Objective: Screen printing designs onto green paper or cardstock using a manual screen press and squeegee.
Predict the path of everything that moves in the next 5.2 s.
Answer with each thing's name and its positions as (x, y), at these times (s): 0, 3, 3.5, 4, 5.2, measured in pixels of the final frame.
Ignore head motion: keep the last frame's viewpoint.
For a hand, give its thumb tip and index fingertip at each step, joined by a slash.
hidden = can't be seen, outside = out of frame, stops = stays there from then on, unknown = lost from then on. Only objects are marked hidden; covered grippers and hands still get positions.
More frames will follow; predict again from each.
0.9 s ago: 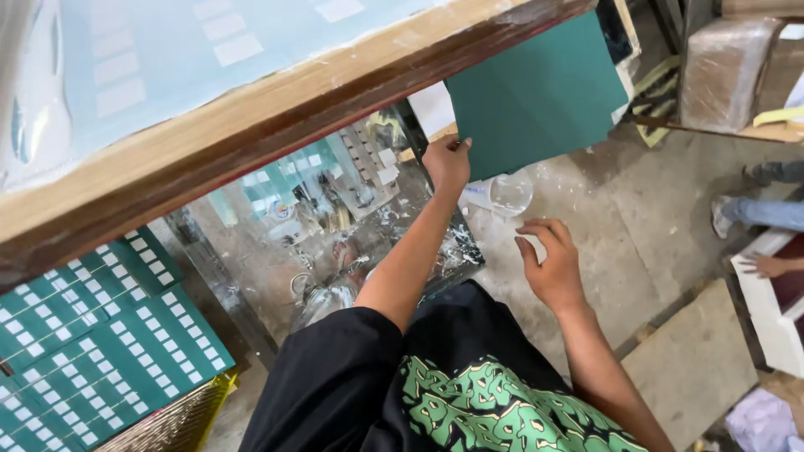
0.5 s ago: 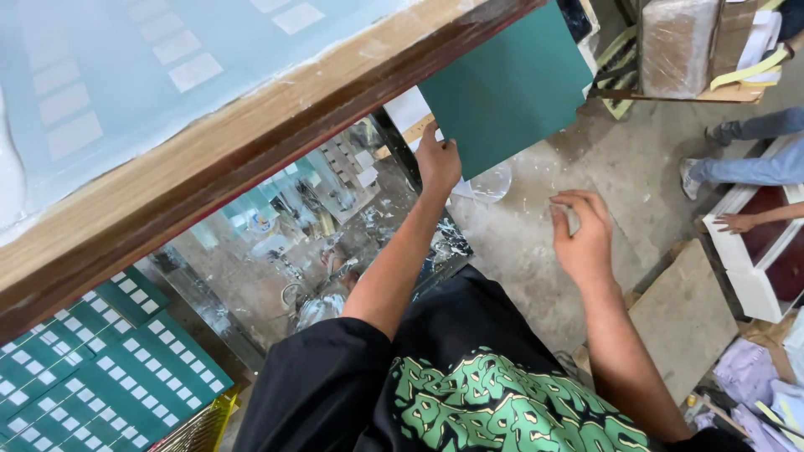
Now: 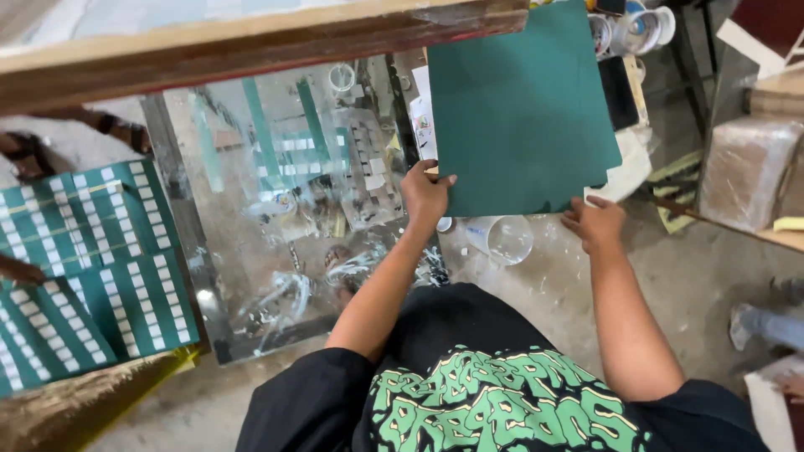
green cardstock sheet: (518, 110) (441, 150) (477, 99) (504, 152) (187, 150)
left hand: (452, 175)/(438, 161) (391, 228)/(395, 223) (438, 196)/(443, 193) (407, 189)/(408, 185) (295, 162)/(270, 92)

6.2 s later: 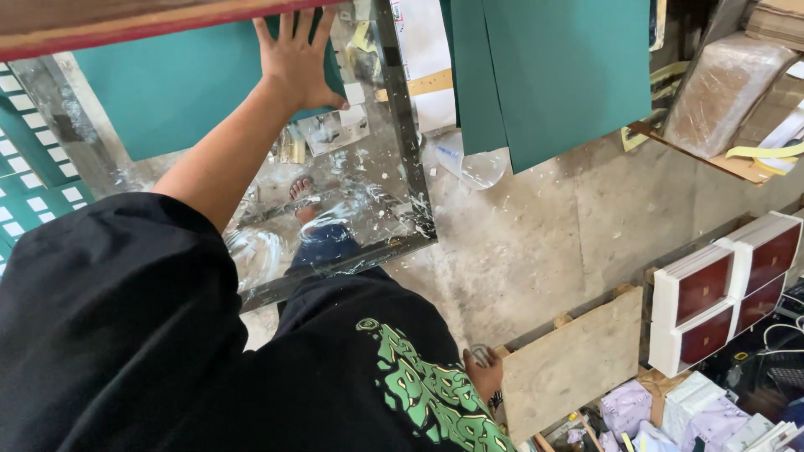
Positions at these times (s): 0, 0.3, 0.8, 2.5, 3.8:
wooden screen printing frame: (138, 15) (138, 15) (138, 15) outside outside
green cardstock sheet: (201, 78) (190, 75) outside stops
left hand: (344, 108)/(326, 1) (335, 118)/(322, 8) outside (212, 186)/(119, 162) (212, 160)/(118, 147)
right hand: (466, 349)/(490, 348) (458, 364)/(483, 361) (551, 285)/(566, 272) outside outside

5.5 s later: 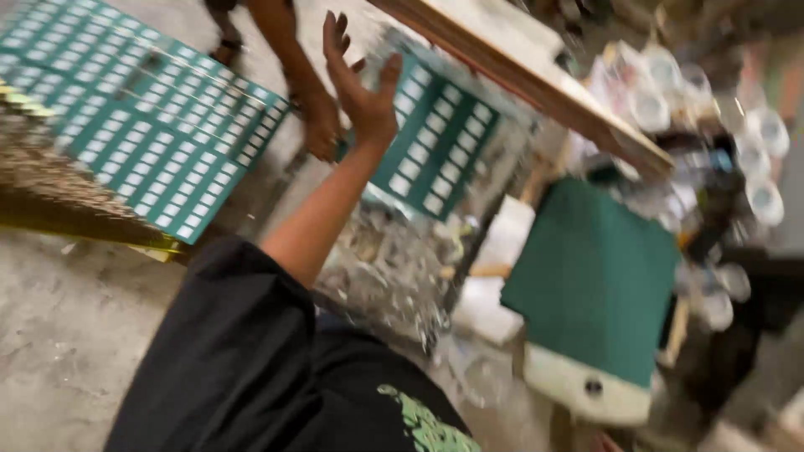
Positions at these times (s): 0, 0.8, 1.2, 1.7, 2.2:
green cardstock sheet: (597, 276) (597, 276) (552, 291) (496, 263) (341, 159)
left hand: (412, 69)/(364, 33) (418, 244)/(412, 236) (475, 316)/(470, 282) (399, 257)/(402, 244) (279, 131)/(282, 117)
right hand: (581, 431)/(579, 424) (460, 416)/(485, 408) (462, 389)/(492, 381) (570, 312)/(593, 312) (566, 362)/(566, 360)

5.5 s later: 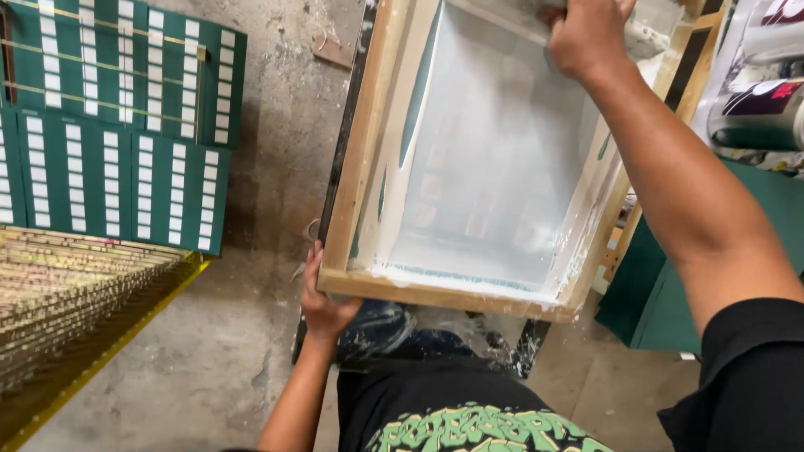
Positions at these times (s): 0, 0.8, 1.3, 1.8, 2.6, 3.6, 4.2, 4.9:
wooden screen printing frame: (496, 144) (492, 235) (496, 189) (492, 123) (610, 293) (391, 258) stops
ink-covered squeegee: (578, 19) (482, 328) (559, 190) (578, 177) (629, 145) hidden hidden hidden
green cardstock sheet: (716, 257) (716, 257) (716, 257) (716, 257) (716, 257) (509, 210) (437, 191) (360, 170)
left hand: (365, 284)/(318, 253) (387, 267)/(324, 239) (367, 268)/(321, 251) (361, 281)/(317, 267) (341, 304)/(178, 237) (416, 225)/(406, 214) (393, 145)/(373, 119) (487, 205)/(495, 154)
right hand: (560, 21)/(551, 12) (466, 275)/(479, 250) (531, 134)/(548, 104) unknown

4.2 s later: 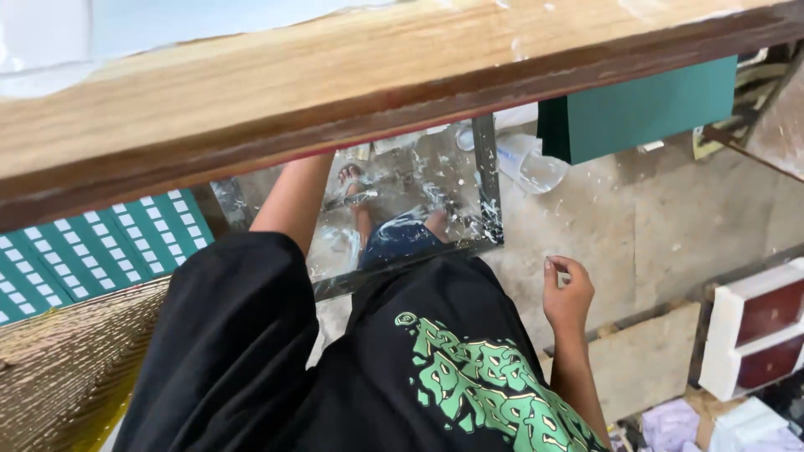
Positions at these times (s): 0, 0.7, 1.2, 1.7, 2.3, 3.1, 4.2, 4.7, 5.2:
wooden screen printing frame: (327, 56) (327, 56) outside outside outside (408, 37) outside outside outside
ink-covered squeegee: hidden hidden hidden hidden outside (455, 118) hidden outside hidden
green cardstock sheet: (389, 112) (303, 124) (339, 6) stops
left hand: (319, 87)/(290, 68) (429, 104)/(415, 53) (298, 106)/(183, 97) (306, 170)/(147, 143) (326, 186)/(266, 164) (338, 183)/(268, 169) (316, 179)/(257, 166) (314, 165)/(236, 150) outside
right hand: (549, 263)/(553, 259) (576, 276)/(581, 273) (646, 236)/(654, 229) outside outside (442, 112)/(434, 95) unknown

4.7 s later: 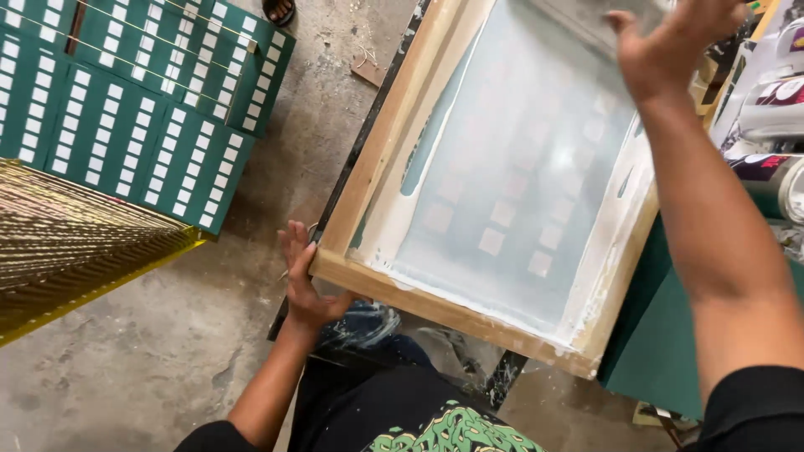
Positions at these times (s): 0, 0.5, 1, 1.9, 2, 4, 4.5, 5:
wooden screen printing frame: (509, 169) (461, 194) (461, 194) (461, 194) (461, 194) (538, 143) (539, 158) (514, 212)
ink-covered squeegee: (603, 23) hidden hidden hidden hidden (638, 36) (611, 106) (520, 257)
green cardstock sheet: (685, 333) (685, 333) (660, 308) (404, 204) (394, 193) hidden hidden hidden
left hand: (365, 281)/(315, 248) (411, 204)/(297, 142) (568, 312)/(534, 269) (448, 212)/(423, 155) (473, 234)/(479, 177) (379, 280)/(349, 236) (381, 260)/(341, 221) (396, 259)/(350, 220)
right hand: (617, 28)/outside (702, 394)/(717, 403) outside (517, 447)/(524, 450) outside (628, 43)/(626, 20) (614, 130)/(619, 111) (521, 272)/(522, 255)

